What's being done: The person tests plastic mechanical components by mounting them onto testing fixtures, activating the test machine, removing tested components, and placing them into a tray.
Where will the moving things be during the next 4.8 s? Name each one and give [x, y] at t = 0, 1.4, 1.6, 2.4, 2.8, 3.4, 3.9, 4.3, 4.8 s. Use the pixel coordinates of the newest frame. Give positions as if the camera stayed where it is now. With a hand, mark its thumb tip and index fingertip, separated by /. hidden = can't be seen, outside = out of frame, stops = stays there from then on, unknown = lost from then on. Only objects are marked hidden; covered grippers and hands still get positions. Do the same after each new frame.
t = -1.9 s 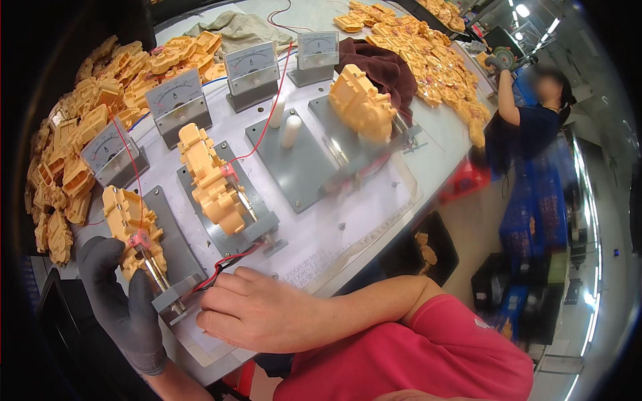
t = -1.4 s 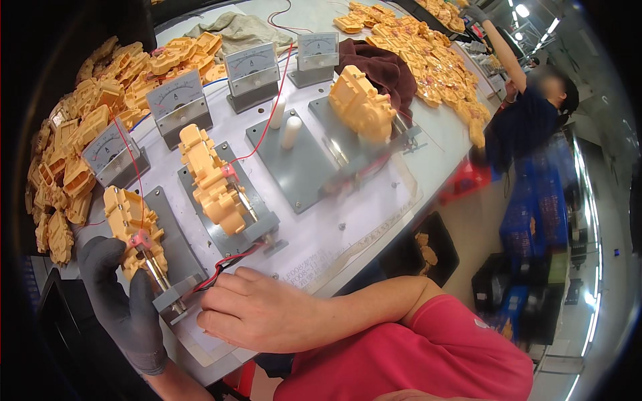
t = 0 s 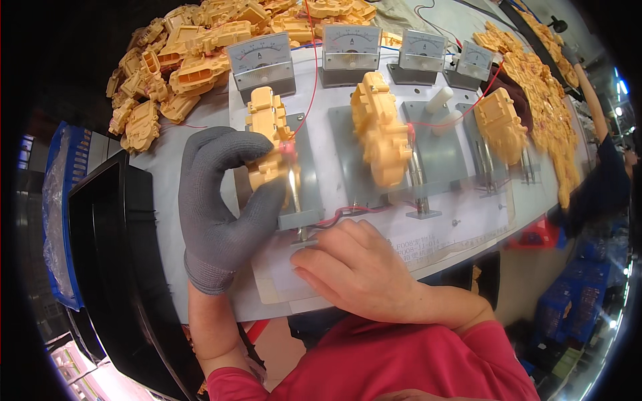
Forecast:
orange plastic gearbox: [269, 138] [268, 140] [271, 135] [276, 134] [96, 194] [120, 305] stops
left hand: [266, 189]/[256, 147] [263, 190]/[251, 146] [269, 181]/[258, 140] [307, 140]/[258, 74] [98, 182]/[77, 150] [373, 130]/[368, 65] [380, 137]/[371, 84] [336, 159]/[339, 88] [282, 166]/[274, 94]
right hand: [309, 271]/[301, 261] [311, 276]/[305, 268] [308, 271]/[306, 264] [305, 275]/[299, 238] [312, 277]/[307, 229] [395, 232]/[415, 191] [402, 221]/[418, 195] [375, 239]/[382, 232] [375, 238]/[386, 233]

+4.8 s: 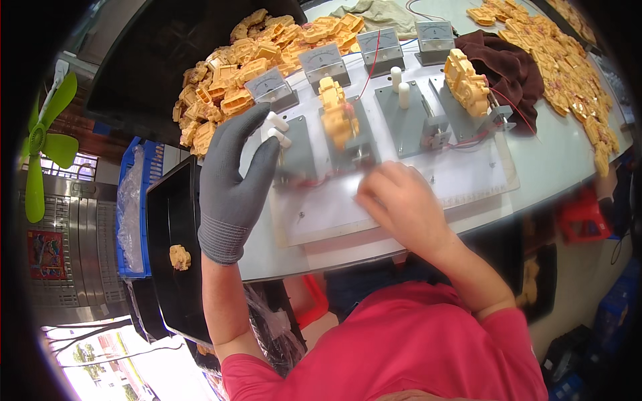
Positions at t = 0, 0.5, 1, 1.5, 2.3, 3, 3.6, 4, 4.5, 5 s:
orange plastic gearbox: [338, 112] [338, 112] [338, 112] [338, 112] [338, 111] [158, 199] [173, 212] stops
left hand: [269, 144]/[260, 109] [281, 143]/[276, 108] [284, 143]/[282, 105] [288, 146]/[287, 105] [352, 109]/[325, 71] [153, 196]/[138, 173] [228, 207]/[207, 182] [263, 236]/[244, 220] [268, 238]/[249, 223] [272, 237]/[248, 221]
right hand: [362, 198]/[369, 193] [362, 200]/[368, 194] [362, 203]/[369, 198] [362, 205]/[371, 199] [356, 184]/[364, 149] [468, 184]/[474, 167] [490, 168]/[494, 163] [492, 174]/[494, 166] [490, 177]/[493, 166] [488, 179]/[493, 169]

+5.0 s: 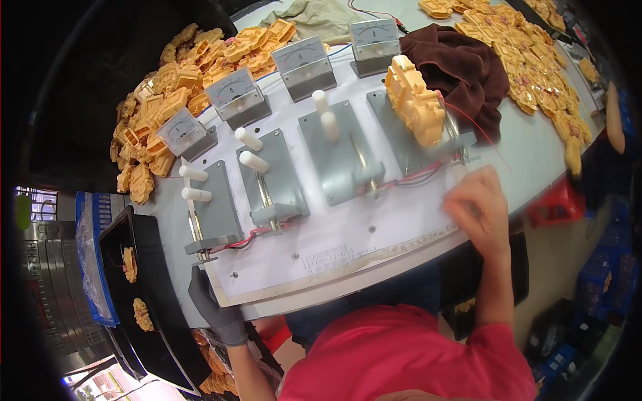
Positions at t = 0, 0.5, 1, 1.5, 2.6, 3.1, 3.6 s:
orange plastic gearbox: [415, 101] [415, 101] [425, 122] [117, 193] [144, 332] stops
orange plastic gearbox: hidden hidden hidden hidden [142, 163] [178, 238] [222, 318]
orange plastic gearbox: hidden hidden hidden hidden hidden [155, 259] [165, 304]
left hand: [220, 281]/[194, 268] [146, 274]/[125, 256] [400, 118]/[447, 99] [125, 200]/[105, 172] [142, 175]/[132, 162] [156, 255]/[161, 217] [211, 323]/[186, 269]
right hand: [444, 206]/[449, 196] [445, 202]/[450, 192] [437, 171]/[455, 163] [459, 160]/[464, 138] [498, 153]/[499, 127] [280, 310]/[256, 270] [228, 332]/[206, 285]

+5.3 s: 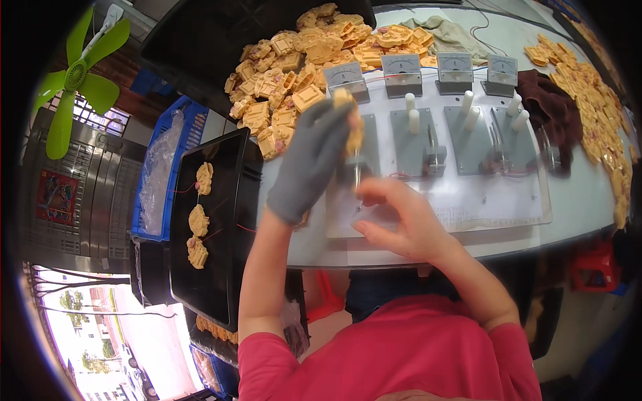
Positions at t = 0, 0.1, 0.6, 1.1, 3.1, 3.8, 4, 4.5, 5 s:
orange plastic gearbox: [303, 218] [302, 216] [298, 210] [285, 209] [383, 105] [415, 95] [425, 121] [421, 115] [421, 115]
left hand: [345, 139]/[350, 110] [346, 132]/[351, 108] [305, 217]/[289, 188] [293, 215]/[274, 194] [355, 128]/[357, 76] [409, 122]/[415, 78] [415, 137]/[429, 102] [294, 129]/[290, 94] [312, 146]/[312, 129]
right hand: [360, 229]/[358, 190] [359, 227]/[357, 188] [358, 212]/[360, 205] [357, 215]/[361, 207] [421, 187]/[430, 158] [420, 205]/[428, 181] [420, 204]/[428, 180] [414, 204]/[420, 197] [418, 205]/[426, 200]

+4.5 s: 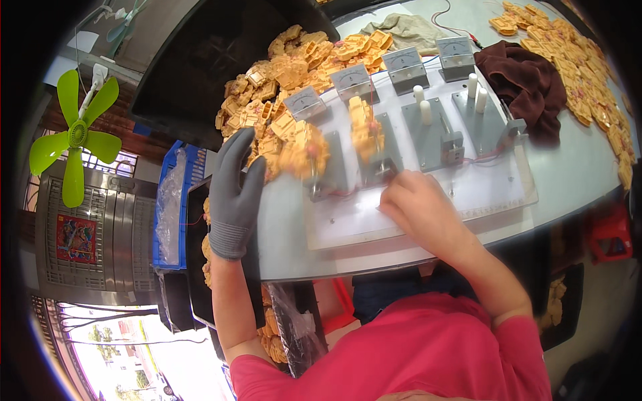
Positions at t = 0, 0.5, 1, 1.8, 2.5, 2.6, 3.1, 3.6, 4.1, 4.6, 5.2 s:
orange plastic gearbox: hidden hidden [241, 156] [347, 65] [371, 56] [373, 55] [389, 52] [475, 86] [489, 107] [486, 100] [486, 100]
left hand: [260, 162]/[252, 132] [297, 167]/[295, 151] [242, 175]/[242, 161] [288, 70]/[339, 63] [360, 76]/[359, 48] [361, 76]/[362, 47] [378, 71]/[382, 40] [457, 78]/[480, 72] [478, 103]/[503, 95] [486, 113]/[523, 75] [253, 208]/[242, 188]
right hand: [384, 209]/[388, 200] [387, 209]/[394, 203] [386, 213]/[392, 207] [517, 139]/[521, 125] [504, 147]/[517, 129] [503, 148]/[517, 129] [502, 154]/[514, 136] [502, 157]/[514, 146] [504, 157]/[514, 147] [513, 147]/[521, 138] [509, 175]/[510, 170]

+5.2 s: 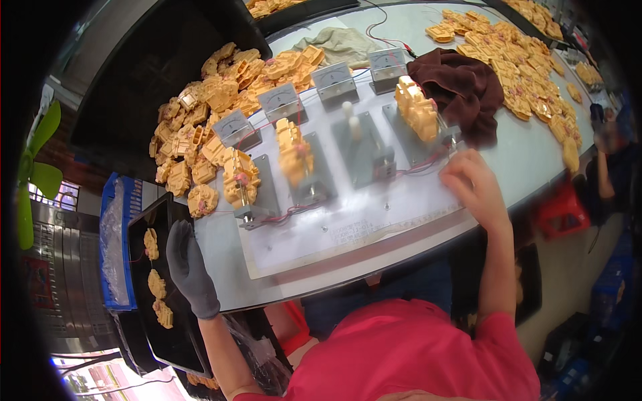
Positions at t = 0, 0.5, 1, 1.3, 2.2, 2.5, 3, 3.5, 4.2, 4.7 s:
left hand: [191, 241]/[178, 221] [211, 204]/[201, 191] [226, 202]/[206, 189] [229, 203]/[209, 191] [229, 203]/[214, 191] [232, 204]/[216, 190] stops
right hand: [445, 179]/[447, 175] [453, 176]/[454, 175] [459, 172]/[456, 174] [459, 172]/[455, 174] [464, 170]/[460, 174] [466, 169]/[461, 173] [465, 169]/[461, 172] [453, 176]/[459, 175] [459, 174]/[466, 178] [458, 180]/[463, 180]

